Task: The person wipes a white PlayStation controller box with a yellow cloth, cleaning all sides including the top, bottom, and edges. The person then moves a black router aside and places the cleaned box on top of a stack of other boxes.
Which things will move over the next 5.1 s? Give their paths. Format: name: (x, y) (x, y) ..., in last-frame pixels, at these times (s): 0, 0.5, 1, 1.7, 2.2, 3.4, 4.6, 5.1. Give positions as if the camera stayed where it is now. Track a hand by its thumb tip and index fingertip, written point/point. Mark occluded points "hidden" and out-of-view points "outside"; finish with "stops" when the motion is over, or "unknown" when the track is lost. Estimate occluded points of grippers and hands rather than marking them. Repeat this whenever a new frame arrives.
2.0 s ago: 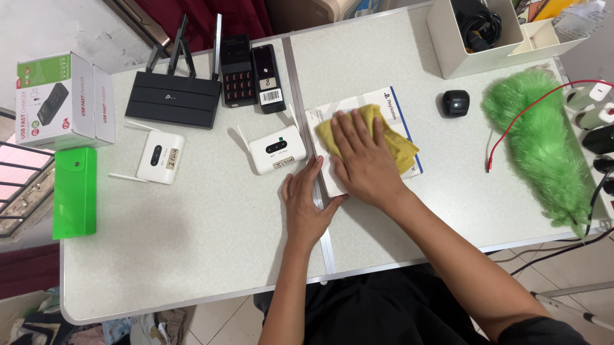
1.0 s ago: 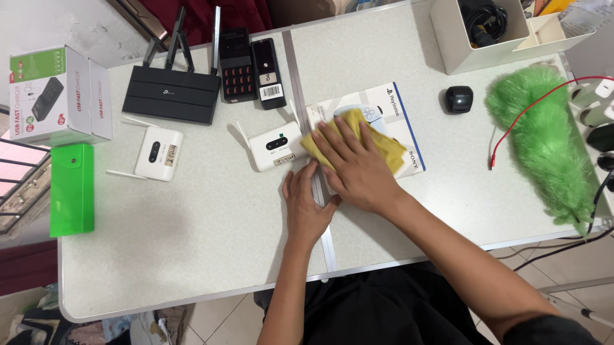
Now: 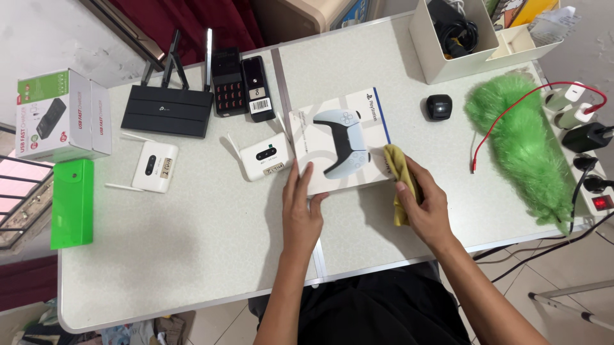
white PlayStation controller box: (342, 142) (348, 143) (342, 139) (358, 142) stops
yellow cloth: (399, 182) (396, 162) (359, 167) (377, 147) (369, 152) (367, 152) (388, 120) (388, 123)
left hand: (324, 193)/(311, 163) (305, 190)/(302, 165) (341, 196)/(308, 158) (348, 197)/(330, 166) (347, 198)/(302, 166) (346, 197)/(315, 162) stops
right hand: (400, 183)/(403, 156) (395, 179)/(390, 149) (361, 188)/(353, 157) (368, 179)/(357, 140) (376, 179)/(335, 151) (372, 181)/(326, 154) (399, 147)/(351, 116) (394, 161)/(352, 116)

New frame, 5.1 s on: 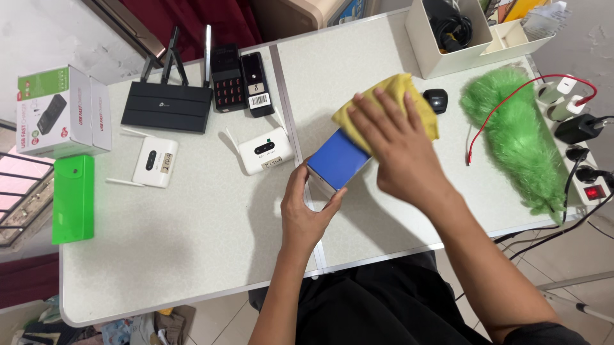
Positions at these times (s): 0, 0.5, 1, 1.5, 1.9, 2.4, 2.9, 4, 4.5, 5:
white PlayStation controller box: (361, 137) (363, 136) (364, 136) (364, 136) (363, 138) (361, 137) (342, 135) (344, 153) (337, 157) (326, 149)
yellow cloth: (387, 115) (345, 160) (382, 110) (353, 153) (373, 133) (413, 145) (395, 184) (385, 199) stops
left hand: (346, 191)/(317, 158) (345, 197)/(316, 163) (349, 193)/(318, 158) (345, 192)/(316, 160) (346, 192)/(317, 158) (346, 189)/(314, 157) (328, 188)/(298, 157) (305, 202)/(276, 170) (304, 198)/(253, 163) (309, 197)/(269, 167)
right hand: (393, 153)/(351, 108) (361, 186)/(311, 168) (400, 134)/(357, 105) (358, 182)/(316, 153) (384, 158)/(345, 129) (405, 158)/(421, 117) (387, 220)/(367, 179) (377, 177)/(392, 134) (366, 169)/(351, 142) (362, 165)/(362, 136)

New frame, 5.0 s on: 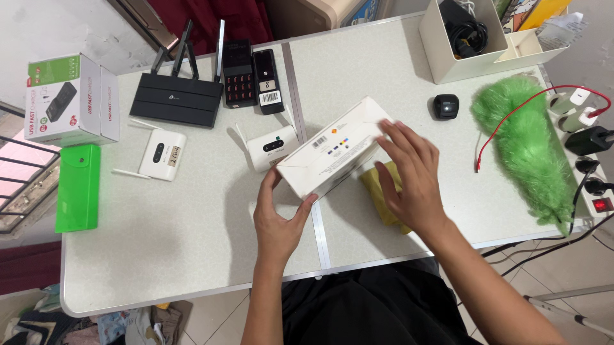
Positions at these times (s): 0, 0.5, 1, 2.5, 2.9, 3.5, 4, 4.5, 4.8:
white PlayStation controller box: (336, 149) (339, 140) stops
yellow cloth: (390, 196) (401, 189) (397, 189) (341, 140) (325, 153) (328, 151) (337, 143) (360, 115) (359, 118)
left hand: (317, 197)/(278, 165) (323, 187)/(283, 157) (326, 186)/(287, 156) (326, 185)/(291, 152) (326, 190)/(300, 160) (325, 188)/(295, 158) (324, 184)/(291, 151) stops
right hand: (372, 168)/(374, 139) (372, 210)/(381, 179) (379, 202)/(386, 179) (343, 163)/(313, 131) (332, 177)/(297, 149) (324, 177)/(298, 149) (330, 171)/(308, 138) (350, 140)/(334, 108) (348, 141)/(330, 111)

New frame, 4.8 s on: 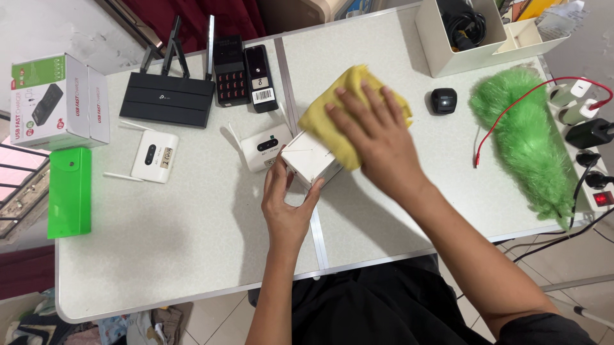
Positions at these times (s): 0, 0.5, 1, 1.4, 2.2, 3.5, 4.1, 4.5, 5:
yellow cloth: (354, 115) (356, 103) (321, 150) (357, 99) (355, 110) (351, 102) (318, 157) (327, 144) (354, 101)
left hand: (322, 180)/(285, 148) (322, 180)/(285, 148) (322, 187)/(297, 158) (321, 181)/(286, 150) (323, 182)/(286, 150) (320, 180)/(283, 152) (317, 185)/(290, 158) (320, 185)/(292, 157) (321, 181)/(285, 150)
right hand: (344, 138)/(325, 107) (347, 126)/(342, 88) (313, 176)/(294, 142) (353, 124)/(346, 85) (342, 135)/(332, 98) (349, 128)/(343, 84) (309, 178)/(289, 146) (316, 172)/(301, 135) (354, 123)/(345, 83)

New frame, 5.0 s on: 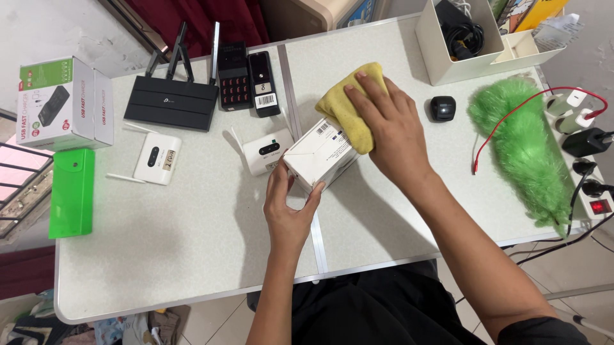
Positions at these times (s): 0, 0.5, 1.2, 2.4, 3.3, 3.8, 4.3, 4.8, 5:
yellow cloth: (355, 106) (325, 153) (348, 118) (317, 168) (344, 137) (343, 134) (403, 125) (396, 188) (395, 206)
left hand: (322, 185)/(287, 154) (322, 189)/(289, 157) (322, 185)/(287, 154) (328, 194)/(292, 166) (319, 186)/(284, 157) stops
right hand: (355, 128)/(347, 89) (316, 170)/(302, 135) (338, 142)/(330, 106) (299, 188)/(281, 166) (332, 152)/(319, 122) (333, 153)/(323, 121) (402, 139)/(403, 99) (395, 204)/(388, 166) (393, 217)/(379, 182)

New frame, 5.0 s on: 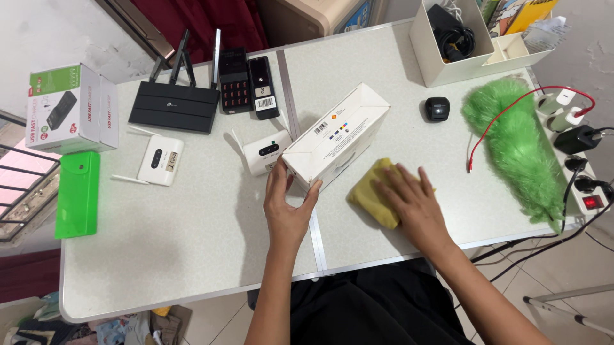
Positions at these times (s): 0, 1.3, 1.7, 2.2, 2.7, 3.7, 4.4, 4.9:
white PlayStation controller box: (336, 138) (364, 185) (362, 188) (342, 181) (352, 173) (355, 166) stops
yellow cloth: (386, 193) (391, 198) (391, 198) (391, 198) (391, 198) (391, 198) (433, 156) (364, 128)
left hand: (319, 182)/(284, 153) (328, 223)/(308, 186) (304, 231)/(308, 189) (303, 207)/(292, 179) (316, 203)/(303, 175) (325, 188)/(306, 163) (356, 216)/(329, 175) (319, 201)/(310, 175)
right hand: (390, 213)/(375, 179) (431, 160)/(405, 166) (424, 183)/(409, 183) (382, 200)/(386, 170) (385, 193)/(389, 169) (385, 171)/(389, 140) (429, 171)/(429, 150) (357, 164)/(360, 129)

